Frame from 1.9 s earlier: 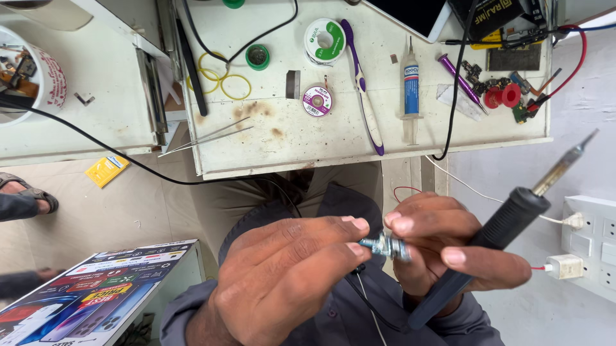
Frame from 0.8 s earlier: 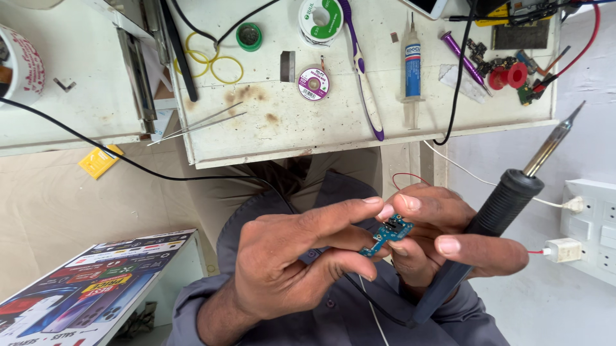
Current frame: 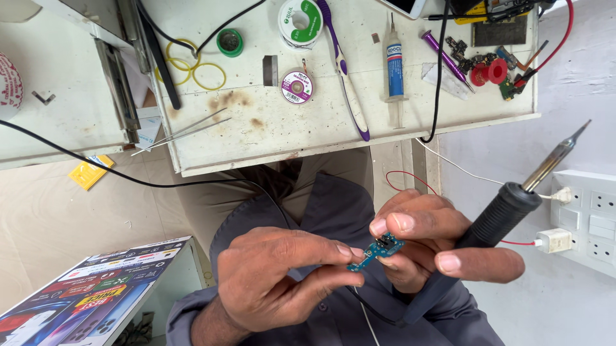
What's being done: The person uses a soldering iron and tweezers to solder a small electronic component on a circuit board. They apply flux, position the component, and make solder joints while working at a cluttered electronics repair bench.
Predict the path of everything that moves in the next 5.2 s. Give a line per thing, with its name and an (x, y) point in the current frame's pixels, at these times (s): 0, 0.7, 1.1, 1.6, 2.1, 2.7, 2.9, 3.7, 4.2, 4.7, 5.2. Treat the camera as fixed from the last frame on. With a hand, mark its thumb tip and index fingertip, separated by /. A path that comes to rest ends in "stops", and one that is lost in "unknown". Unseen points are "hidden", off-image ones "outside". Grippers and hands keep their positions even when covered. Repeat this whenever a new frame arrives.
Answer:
soldering iron with dark handle: (486, 231) (484, 233) (453, 225) (563, 247) (575, 243) (572, 242) (576, 242) (577, 269) (525, 245) (525, 242) (536, 266)
small blue circuit board: (379, 250) (379, 249) (352, 218) (527, 88) (516, 47) (486, 44) (478, 43) stops
small black circuit board: (457, 50) (457, 50) (457, 50) (457, 50) hidden hidden hidden (443, 269) (406, 260) (393, 260) (389, 277)
left hand: (358, 278)/(341, 252) (363, 271)/(343, 257) (339, 215)/(330, 214) (509, 96)/(524, 90) (516, 62)/(537, 55) (504, 55)/(512, 52) (556, 79)/(571, 69) (483, 303)/(484, 308) (403, 288)/(394, 279) (365, 313)/(357, 312) (360, 328)/(361, 334)
right hand: (389, 264)/(453, 252) (387, 263)/(450, 251) (378, 225)/(414, 225) (502, 220)/(520, 224) (511, 214)/(529, 218) (506, 216)/(520, 218) (508, 217)/(524, 219) (473, 288)/(538, 277) (443, 275)/(494, 263) (425, 268)/(493, 262) (480, 300)/(494, 297)

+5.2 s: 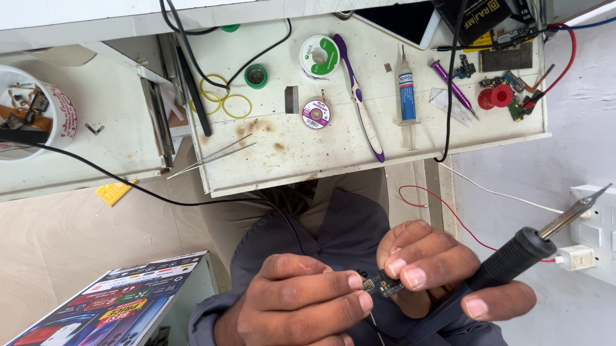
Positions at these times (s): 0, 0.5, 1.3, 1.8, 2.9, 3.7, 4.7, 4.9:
soldering iron with dark handle: (496, 271) (375, 229) (302, 201) (231, 178) (226, 176) stops
small black circuit board: (381, 284) (305, 219) (232, 205) (190, 237) (262, 155) (260, 158) (263, 157) (265, 156)
purple and white desoldering wick spool: (316, 114) (316, 114) (316, 114) (316, 114) (316, 125) (332, 113) (342, 100) (339, 94)
purple and white toothbrush: (358, 97) (358, 97) (358, 97) (358, 97) (358, 97) (364, 94) (354, 88) (358, 81)
left hand: (353, 325)/(355, 331) (295, 224)/(293, 220) (233, 213)/(220, 204) (192, 243)/(175, 240) (252, 164)/(251, 157) (249, 167)/(245, 156) (255, 168)/(250, 158) (259, 168)/(251, 158)
right hand: (458, 303)/(469, 300) (331, 217)/(361, 205) (287, 198)/(293, 178) (241, 182)/(238, 159) (320, 139)/(312, 107) (352, 119)/(342, 105) (359, 103)/(358, 90) (357, 110)/(354, 88)

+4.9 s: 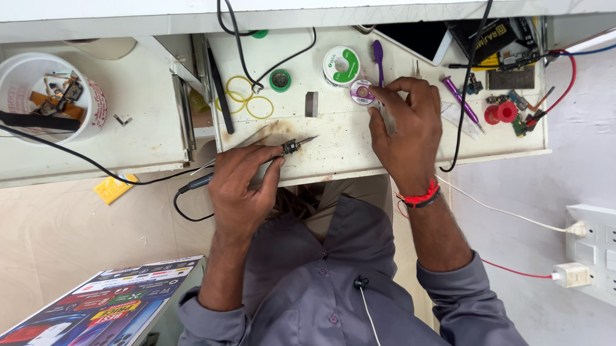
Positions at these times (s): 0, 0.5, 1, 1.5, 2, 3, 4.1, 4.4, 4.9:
small black circuit board: (290, 147) (307, 147) (309, 148) (302, 143) stops
silver tweezers: (241, 149) (241, 149) (241, 149) (241, 149) (241, 149) (241, 149) (241, 149) (168, 182) hidden
black tweezers: (221, 91) (221, 91) (221, 91) (221, 91) (221, 91) (221, 91) (221, 91) (221, 91) (212, 64)
purple and white toothbrush: (381, 82) (381, 99) stops
left hand: (281, 159)/(276, 148) (289, 153)/(292, 143) (284, 153)/(300, 138) (280, 146)/(301, 129) (277, 147)/(302, 128) (281, 187)/(270, 178) (211, 158)/(206, 158) (197, 164)/(191, 162) (66, 236)/(67, 229)
right hand: (375, 111)/(374, 90) (378, 170)/(383, 165) (375, 172)/(380, 167) (375, 171)/(379, 165) (375, 170)/(379, 166) (359, 169)/(357, 162) (247, 137)/(243, 133) (218, 109)/(235, 107) (220, 108)/(233, 107)

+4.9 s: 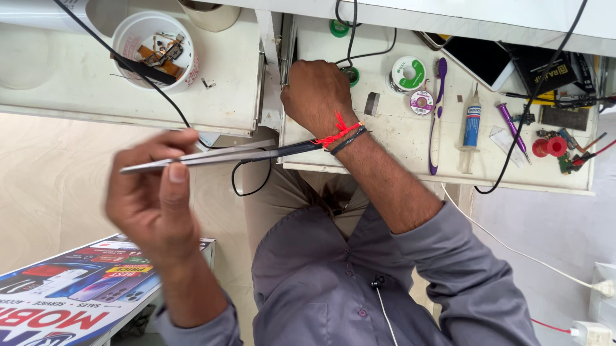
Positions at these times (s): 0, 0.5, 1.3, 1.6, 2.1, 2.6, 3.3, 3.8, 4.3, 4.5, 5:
silver tweezers: (197, 159) (231, 167) (341, 108) (347, 108) (350, 110) (357, 123) (367, 125) stops
black tweezers: (295, 50) (358, 106) (442, 163) (434, 162) (432, 163) (433, 161) (434, 160) (443, 159) (447, 145) (438, 136) (435, 126)
left hand: (181, 156)/(177, 153) (224, 176)/(218, 164) (330, 120)/(307, 101) (338, 120)/(318, 103) (342, 124)/(326, 107) (352, 135)/(340, 120) (358, 138)/(349, 127) (356, 135)/(346, 123) (356, 135)/(346, 125) (355, 133)/(346, 126) (359, 136)/(349, 129)
right hand: (291, 91)/(302, 92) (366, 141)/(384, 140) (443, 192)/(450, 179) (433, 190)/(438, 180) (432, 191)/(437, 180) (432, 190)/(436, 179) (431, 190)/(435, 173) (450, 180)/(447, 167) (444, 157)/(447, 150) (435, 148)/(436, 142) (442, 131)/(432, 130)

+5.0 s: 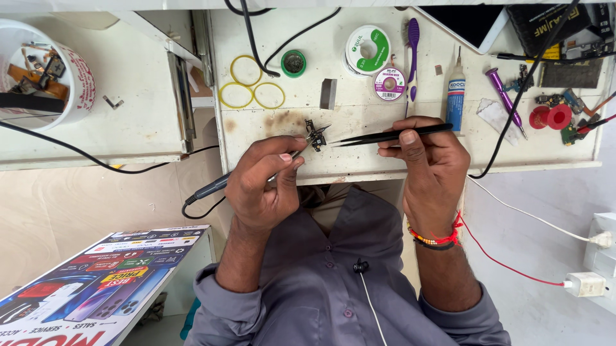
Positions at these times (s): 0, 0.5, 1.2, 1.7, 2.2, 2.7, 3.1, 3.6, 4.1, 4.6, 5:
black tweezers: (392, 135) (383, 137) (383, 136) (378, 139) (391, 141) (388, 138) (387, 138) (419, 145) (382, 170) (359, 180) (359, 180)
flux syringe with blue label: (454, 106) (454, 106) (454, 106) (454, 106) (454, 106) (454, 106) (454, 106) (454, 106) (454, 106) (454, 106) (467, 122)
right hand: (406, 131)/(397, 127) (398, 134)/(393, 125) (398, 135)/(394, 126) (396, 138)/(393, 129) (412, 142)/(411, 136) (408, 142)/(408, 136) (409, 141)/(408, 135) (436, 149)/(441, 144) (381, 184)/(367, 176) (447, 155)/(444, 127) (478, 148)/(491, 142)

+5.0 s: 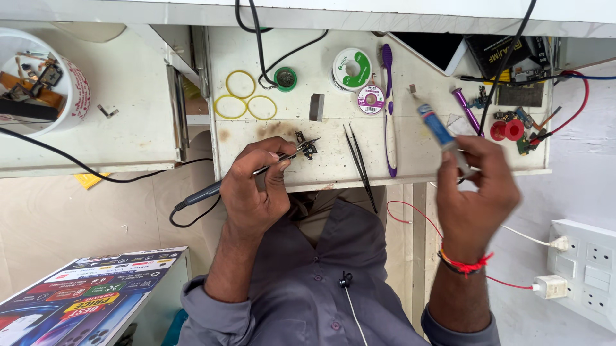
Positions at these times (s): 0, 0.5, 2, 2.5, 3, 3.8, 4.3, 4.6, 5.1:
flux syringe with blue label: (439, 130) (464, 131) (366, 113) (368, 114) (368, 114) (368, 114) (433, 136) (435, 175) (406, 177)
right hand: (450, 151)/(460, 145) (497, 134)/(478, 119) (437, 69)/(385, 120) (440, 72)/(389, 122) (438, 73)/(387, 124) (442, 73)/(388, 124) (587, 181)/(490, 157) (438, 184)/(413, 160) (385, 183)/(395, 171)

